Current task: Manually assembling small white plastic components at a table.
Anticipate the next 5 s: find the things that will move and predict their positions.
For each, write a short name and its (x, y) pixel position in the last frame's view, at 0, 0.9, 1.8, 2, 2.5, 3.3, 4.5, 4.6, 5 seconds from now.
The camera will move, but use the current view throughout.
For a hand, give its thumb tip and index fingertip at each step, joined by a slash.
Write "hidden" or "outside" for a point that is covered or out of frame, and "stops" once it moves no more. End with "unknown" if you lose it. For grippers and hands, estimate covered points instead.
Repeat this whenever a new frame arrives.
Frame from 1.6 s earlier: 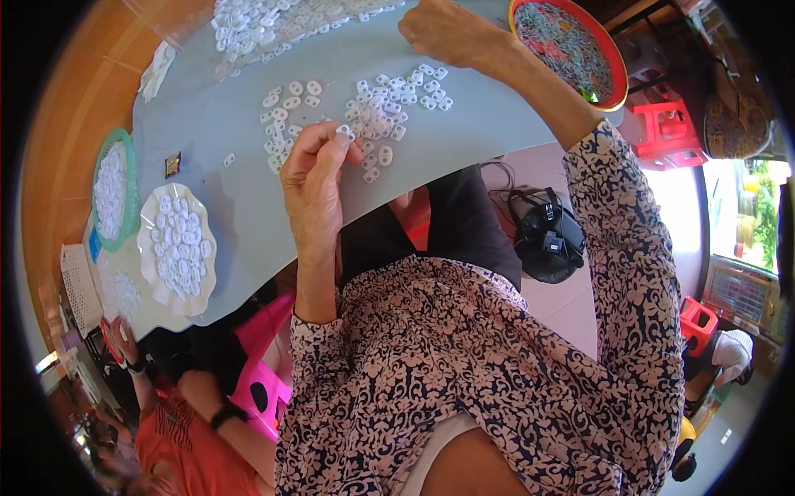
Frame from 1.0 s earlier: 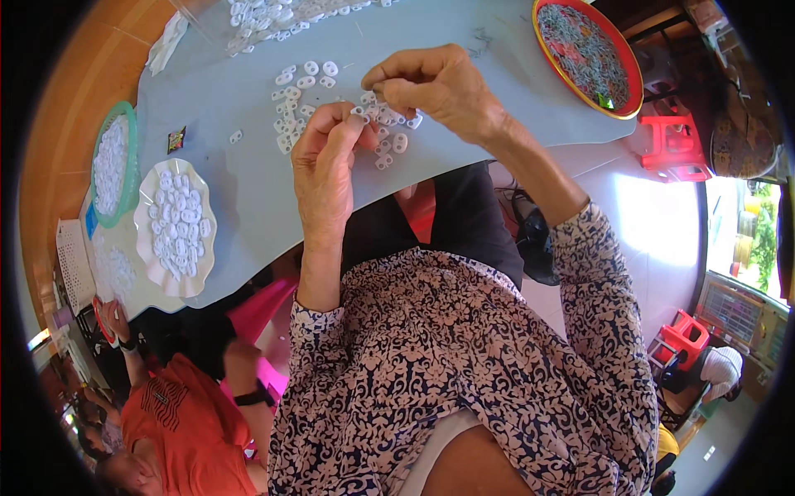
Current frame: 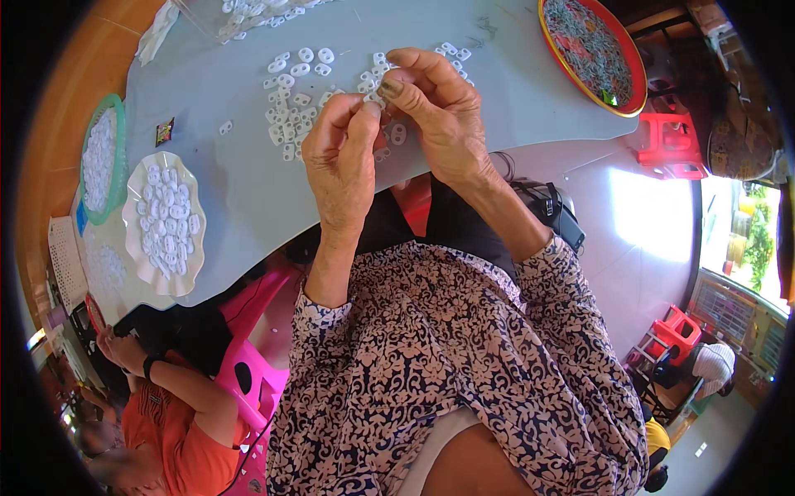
small white two-hole plastic insert: (373, 100) (375, 112) (386, 119) (382, 113) (394, 109) (394, 108) (398, 87) (401, 89) (405, 96)
white oval plastic shell: (277, 66) (277, 66) (277, 66) (277, 66) hidden hidden (383, 83) (386, 83) (391, 88)
left hand: (369, 103)/(374, 110) (375, 115)/(382, 128) (386, 126)/(389, 139) (377, 120)/(386, 126) (272, 71)/(272, 67) (317, 72)/(314, 70) (371, 80)/(377, 75) (374, 78)/(379, 72) (388, 95)/(393, 78)
right hand: (391, 87)/(387, 62) (387, 103)/(387, 107) (394, 113)/(397, 116) (395, 113)/(393, 113) (402, 108)/(395, 103) (402, 112)/(395, 107) (410, 98)/(407, 77) (411, 100)/(407, 74) (417, 98)/(411, 71)

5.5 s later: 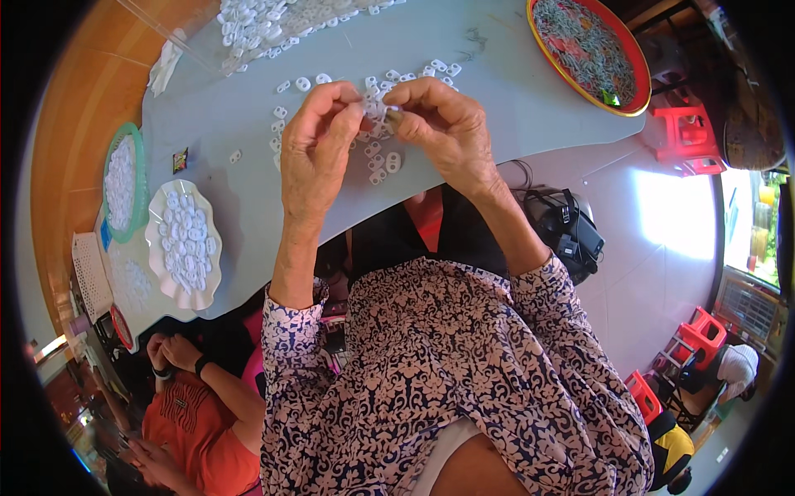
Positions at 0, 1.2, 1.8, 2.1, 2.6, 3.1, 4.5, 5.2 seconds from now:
small white two-hole plastic insert: (384, 112) (388, 100) (389, 104) (391, 101) (394, 96) (395, 97) (391, 119) (390, 120)
white oval plastic shell: (373, 108) (373, 100) (380, 105) (381, 105) (383, 98) (394, 96) (384, 117) (384, 122)
left hand: (358, 106)/(361, 101) (361, 106)/(369, 95) (371, 108)/(373, 100) (367, 97)/(366, 92) (364, 91)/(367, 86) (376, 88)/(376, 83) (372, 102)/(368, 120) (372, 104)/(369, 120)
right hand: (397, 116)/(389, 102) (400, 108)/(400, 103) (399, 107)/(400, 100) (403, 104)/(404, 94) (405, 104)/(406, 93) (408, 102)/(410, 93) (374, 138)/(379, 104) (374, 140)/(384, 110)

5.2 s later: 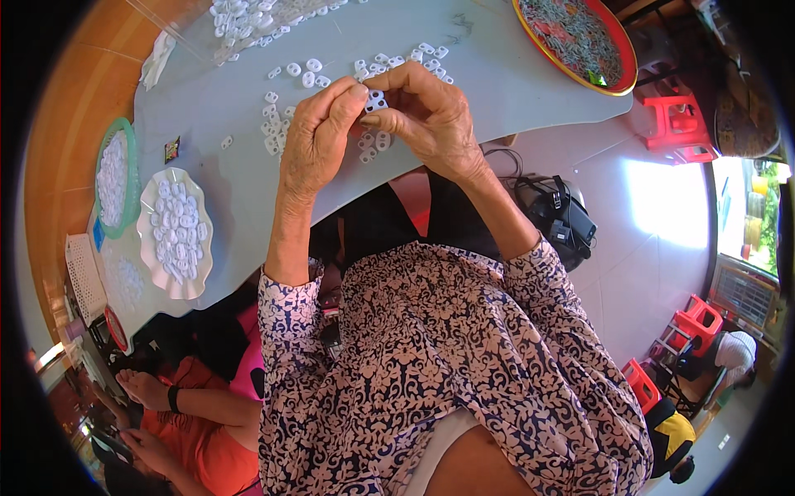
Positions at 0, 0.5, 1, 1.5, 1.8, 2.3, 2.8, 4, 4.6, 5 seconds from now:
small white two-hole plastic insert: hidden hidden hidden hidden hidden hidden hidden (324, 102) (339, 120) (347, 131)
left hand: (361, 85)/(358, 103) (370, 102)/(369, 112) (367, 100)/(374, 119) (364, 95)/(372, 115) (366, 99)/(372, 110) (373, 107)/(365, 127) (349, 123)/(360, 135) (312, 110)/(321, 107) (339, 126)/(349, 130) (342, 134)/(356, 139)
right hand: (363, 121)/(373, 92) (369, 128)/(387, 105) (371, 130)/(386, 107) (382, 112)/(378, 96) (382, 103)/(375, 92) (386, 104)/(385, 104) outside (335, 94)/(333, 92) (335, 77)/(336, 77) (321, 54)/(319, 50)

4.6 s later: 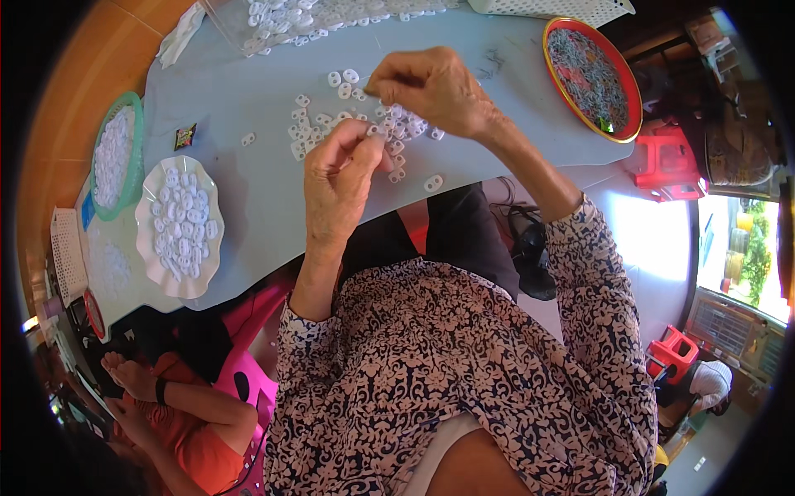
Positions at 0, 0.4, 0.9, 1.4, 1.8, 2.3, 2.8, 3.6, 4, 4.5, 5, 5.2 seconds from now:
small white two-hole plastic insert: (375, 131) (382, 143) (380, 147) (371, 150) (359, 155) (368, 160) (374, 164) (382, 143) (386, 137) (383, 133) (389, 138) (385, 132)
left hand: (375, 138)/(382, 142) (378, 146)/(389, 153) (378, 151)/(386, 153) (370, 152)/(375, 155) (357, 155)/(364, 158) (363, 161)/(370, 161) (371, 166)/(377, 171) (375, 144)/(383, 150) (384, 137)/(393, 146) (380, 133)/(389, 141) (387, 138)/(394, 145) (382, 132)/(391, 139)
right hand: (375, 89)/(374, 89) (357, 62)/(355, 59) (378, 81)/(377, 74) (395, 91)/(395, 91) (528, 58)/(529, 55) (478, 83)/(475, 79) (460, 82)/(458, 82) (404, 124)/(394, 122) (398, 120)/(390, 114) (393, 117)/(386, 107) (388, 128)/(390, 127) (390, 125)/(393, 121)

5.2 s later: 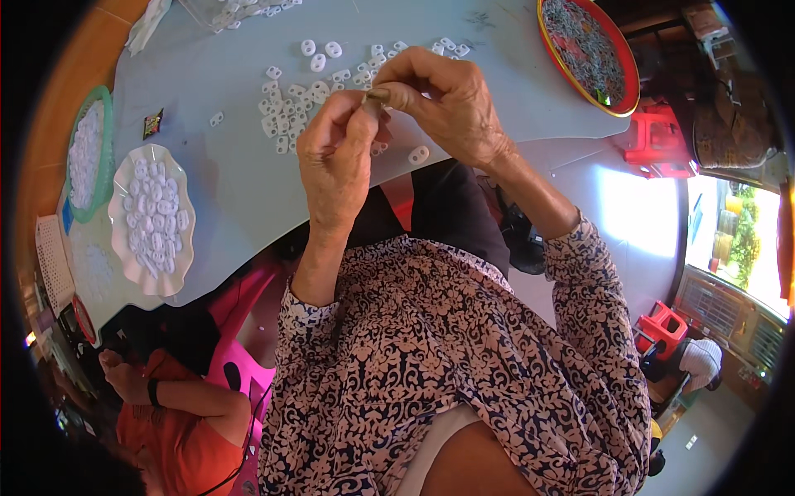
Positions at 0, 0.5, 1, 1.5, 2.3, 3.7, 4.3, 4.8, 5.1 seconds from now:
small white two-hole plastic insert: (371, 102) (335, 107) (354, 100) (361, 96) (366, 94) (385, 66) (378, 59) stops
white oval plastic shell: (318, 62) (318, 62) (318, 62) (318, 62) (304, 55) (382, 60) (367, 49) (366, 54) (372, 56)
tiny metal spring: (369, 95) (360, 93) (350, 90) hidden hidden hidden hidden hidden hidden
left hand: (367, 103)/(378, 109) (330, 109)/(342, 113) (352, 104)/(362, 106) (360, 102)/(374, 100) (301, 57)/(298, 54) (372, 56)/(372, 56) (364, 55)/(362, 46) (349, 52)/(360, 37) (355, 50)/(358, 46)
right hand: (377, 94)/(381, 87) (384, 142)/(372, 136) (364, 81)/(360, 84) (369, 93)/(370, 98) (376, 97)/(372, 90) (392, 80)/(388, 51) stops

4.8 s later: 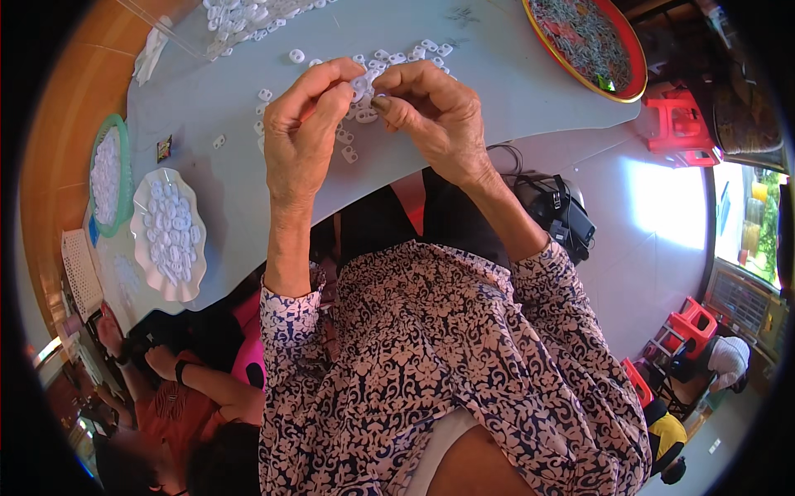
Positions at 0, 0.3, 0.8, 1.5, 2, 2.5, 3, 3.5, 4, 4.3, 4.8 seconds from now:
left hand: (344, 86)/(353, 70) (349, 85)/(352, 79) (356, 82)/(359, 74) (349, 83)/(353, 100) (348, 87)/(351, 107) (352, 92)/(352, 114) (354, 94)/(359, 105) (357, 140)/(366, 138) (353, 150)/(366, 145) (366, 156)/(375, 151) (371, 154)/(378, 149)
right hand: (381, 105)/(378, 88) (382, 108)/(381, 86) (385, 104)/(379, 76) (373, 106)/(370, 74) (365, 119)/(362, 85) (368, 115)/(372, 94) (375, 95)/(367, 89) outside (317, 49)/(318, 40) (291, 76)/(289, 67) (289, 101)/(286, 93)

